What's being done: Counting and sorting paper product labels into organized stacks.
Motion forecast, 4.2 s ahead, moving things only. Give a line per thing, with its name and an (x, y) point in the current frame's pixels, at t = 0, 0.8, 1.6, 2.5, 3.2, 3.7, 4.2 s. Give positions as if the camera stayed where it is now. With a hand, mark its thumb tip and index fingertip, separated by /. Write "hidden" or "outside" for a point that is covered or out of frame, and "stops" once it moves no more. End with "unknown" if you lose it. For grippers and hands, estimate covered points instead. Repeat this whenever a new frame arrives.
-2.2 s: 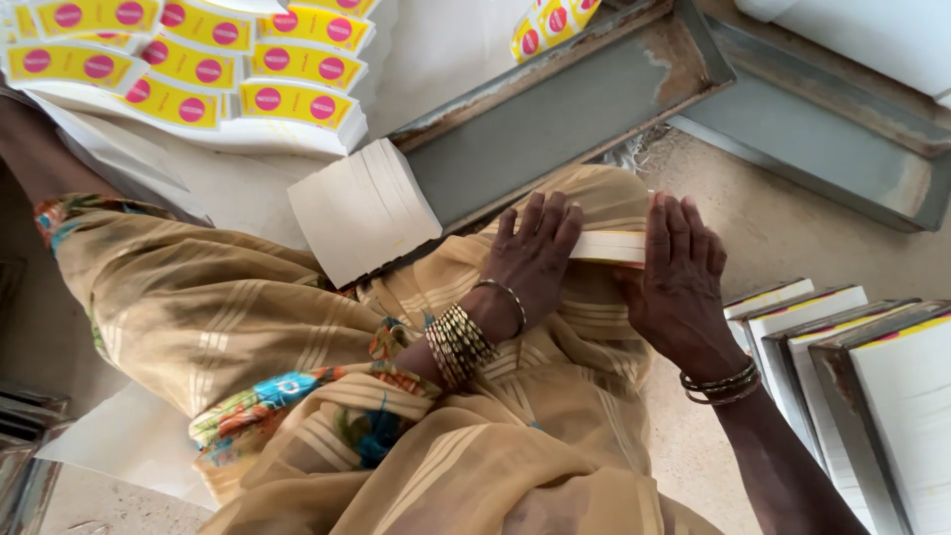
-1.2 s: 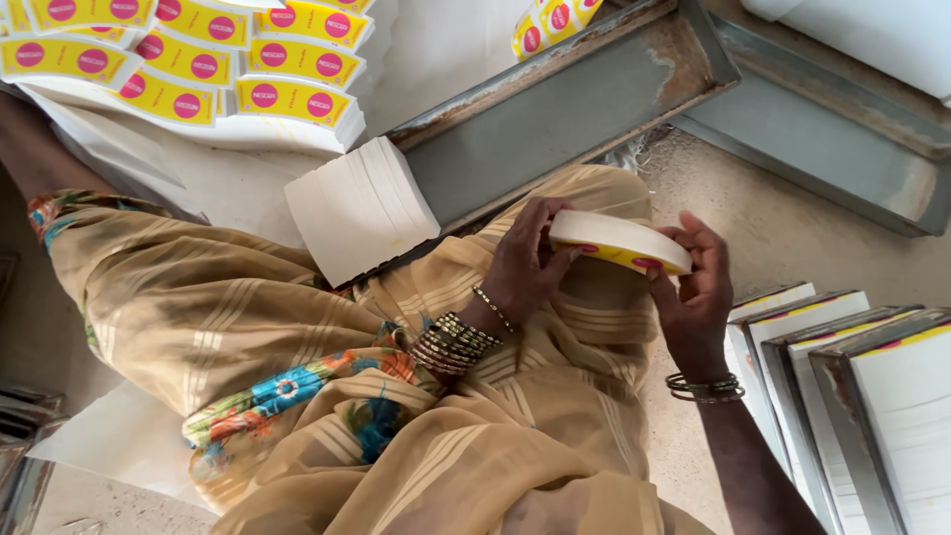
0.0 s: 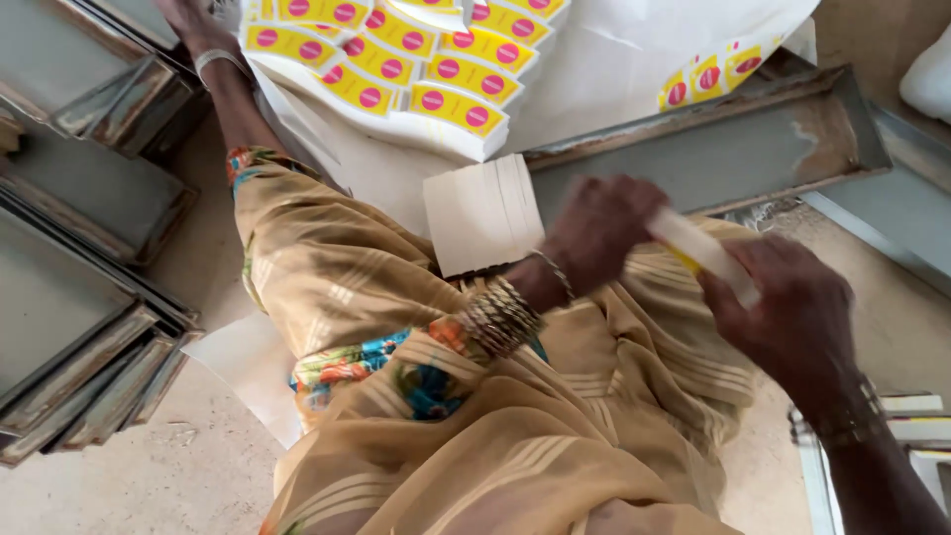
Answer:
stack of yellow paper labels: (701, 256) (534, 211) hidden hidden hidden hidden hidden
left hand: (643, 236)/(651, 201) (420, 214)/(408, 192) outside outside outside (385, 2)/outside (385, 4)/outside
right hand: (700, 280)/(718, 249) (529, 226)/(548, 211) (438, 61)/outside (412, 4)/(413, 3) (431, 9)/outside outside (528, 4)/outside

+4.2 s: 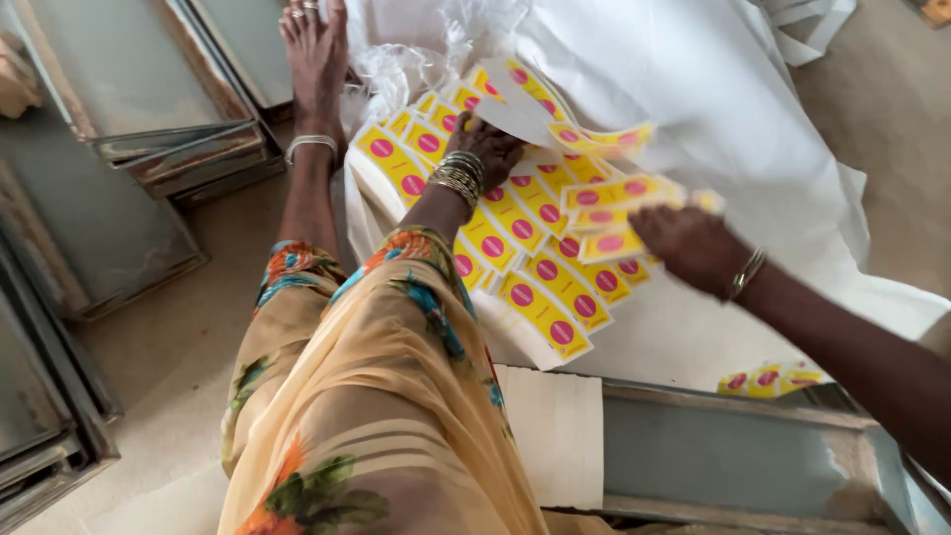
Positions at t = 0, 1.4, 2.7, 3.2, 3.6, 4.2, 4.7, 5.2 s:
stack of yellow paper labels: (627, 213) outside outside outside outside outside outside outside
left hand: (512, 159)/(514, 138) outside outside outside outside outside outside outside
right hand: (663, 244)/(640, 219) outside outside outside outside outside outside outside

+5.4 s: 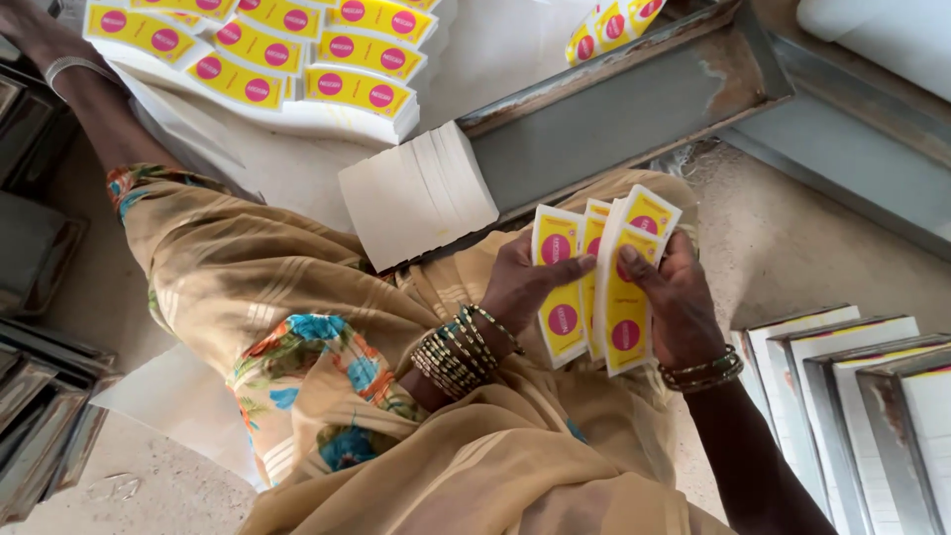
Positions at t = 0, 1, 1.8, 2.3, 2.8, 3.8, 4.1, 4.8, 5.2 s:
stack of yellow paper labels: (603, 279) (610, 253) (636, 265) (619, 259) (611, 277) (621, 258) (627, 251) (632, 258) (648, 257)
left hand: (582, 258)/(576, 238) (322, 130)/(331, 119) (604, 273)/(633, 226) (585, 282)/(582, 231) (569, 288)/(595, 242) (588, 281)/(578, 233) (598, 279)/(586, 204) (592, 268)/(616, 226) (606, 277)/(613, 230)
right hand: (626, 248)/(623, 233) (653, 223)/(645, 197) (633, 293)/(664, 235) (657, 284)/(690, 235) (606, 302)/(646, 229) (647, 286)/(675, 236) (691, 271)/(697, 226) (634, 286)/(660, 222) (652, 275)/(689, 215)

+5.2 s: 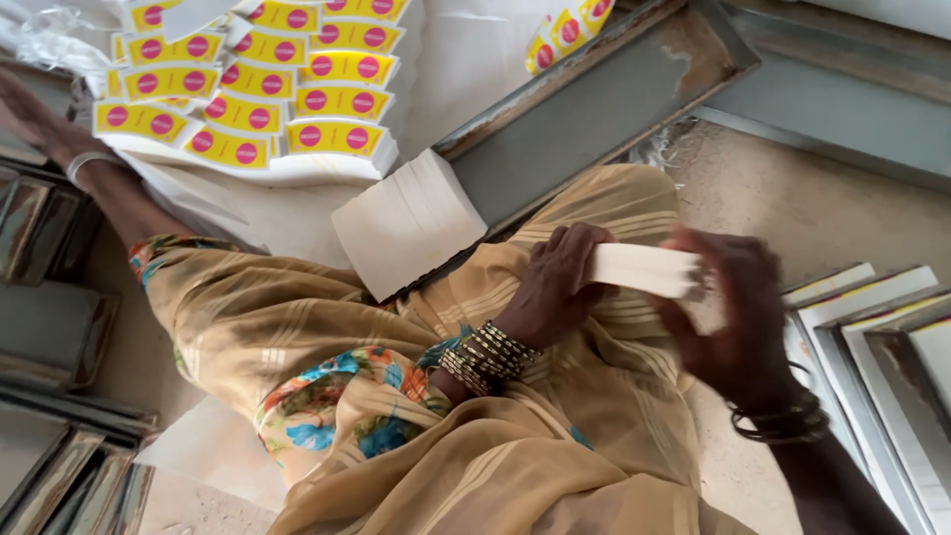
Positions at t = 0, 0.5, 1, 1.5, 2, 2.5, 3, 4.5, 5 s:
stack of yellow paper labels: (642, 270) (626, 271) (631, 264) (681, 283) (578, 154) (545, 156) (544, 139) (492, 195) (488, 202)
left hand: (605, 293)/(606, 246) (591, 289)/(594, 243) (578, 273)/(596, 214) (674, 322)/(703, 248) (540, 190)/(533, 146) (521, 181)/(514, 139) (521, 176)/(503, 137) (396, 194)/(382, 178) (413, 231)/(402, 217)
right hand: (646, 290)/(674, 228) (643, 302)/(669, 236) (634, 301)/(678, 218) (648, 306)/(673, 247) (610, 176)/(620, 127) (566, 172)/(546, 113) (547, 153)/(536, 82) (481, 203)/(517, 183) (458, 209)/(490, 174)

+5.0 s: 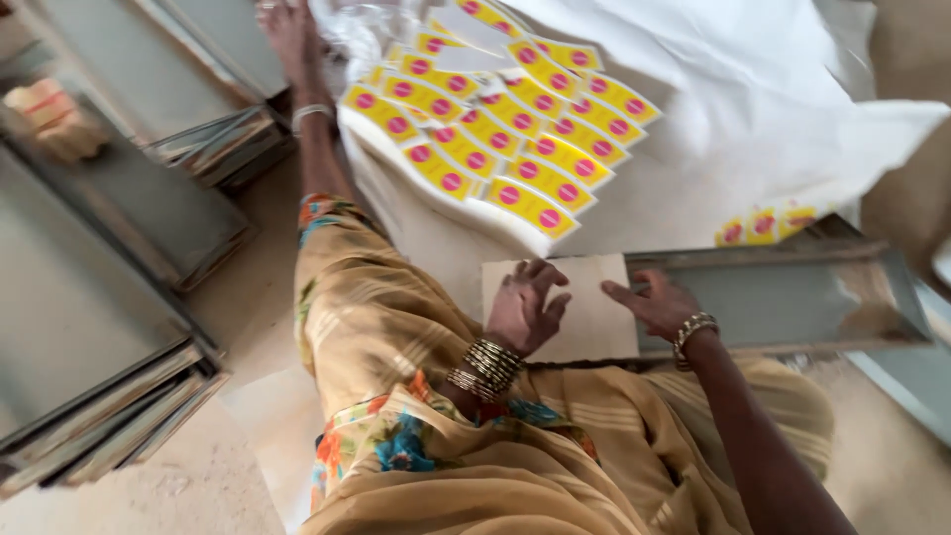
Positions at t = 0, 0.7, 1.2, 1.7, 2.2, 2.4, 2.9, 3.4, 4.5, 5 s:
thin bunch of yellow paper labels: (544, 68) (544, 68) (534, 71) (536, 85) (607, 130) (643, 162) (645, 178) (631, 185) (614, 188) (612, 189)
white-backed loose paper labels: (473, 46) (473, 46) (473, 46) (473, 46) (473, 46) (473, 46) (485, 52) (481, 57) (512, 60) (514, 65)
left hand: (563, 298)/(559, 282) (548, 279)/(544, 264) (523, 241)/(518, 230) (491, 61)/(476, 24) (484, 79)/(475, 42) (451, 60)/(467, 25) (452, 76)/(465, 41) (439, 68)/(453, 38) (470, 99)/(457, 72) (482, 109)/(457, 78)
right hand: (598, 298)/(630, 282) (584, 155)/(602, 136) (543, 94)/(557, 44) (538, 88)/(552, 87) (621, 139)/(627, 149) (647, 177)/(646, 180) (646, 189)/(646, 191) (633, 194)/(631, 199) (616, 194)/(614, 201) (612, 194)/(611, 200)

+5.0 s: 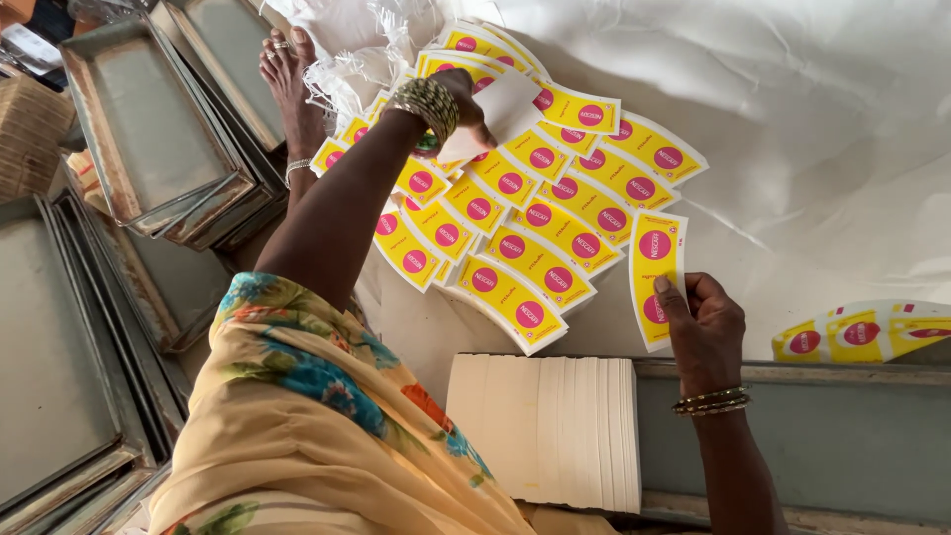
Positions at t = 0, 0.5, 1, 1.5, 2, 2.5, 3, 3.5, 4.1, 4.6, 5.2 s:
thin bunch of yellow paper labels: (657, 278) (666, 266) (659, 201) (507, 143) (512, 128) outside (621, 411) outside (582, 439) (585, 431) (561, 458)
white-backed loose paper labels: (499, 113) (504, 106) (486, 132) (488, 95) (461, 113) hidden hidden hidden hidden hidden hidden
left hand: (488, 147)/(462, 101) (497, 101)/(486, 77) (511, 116)/(509, 112) (521, 92)/(513, 113) (489, 72)/(507, 106) (505, 99)/(505, 65) (585, 455)/(581, 386) outside (536, 436)/(533, 423) (536, 428)/(535, 417) (545, 430)/(542, 416)
right hand: (661, 279)/(662, 282) (664, 268)/(696, 239) (660, 213)/(680, 197) (503, 147)/(512, 125) (537, 137)/(519, 112) (745, 15)/(753, 9) (649, 437)/(641, 402) outside/(671, 527) (611, 461)/(624, 451) (615, 440)/(620, 430) (565, 499)/(568, 472)

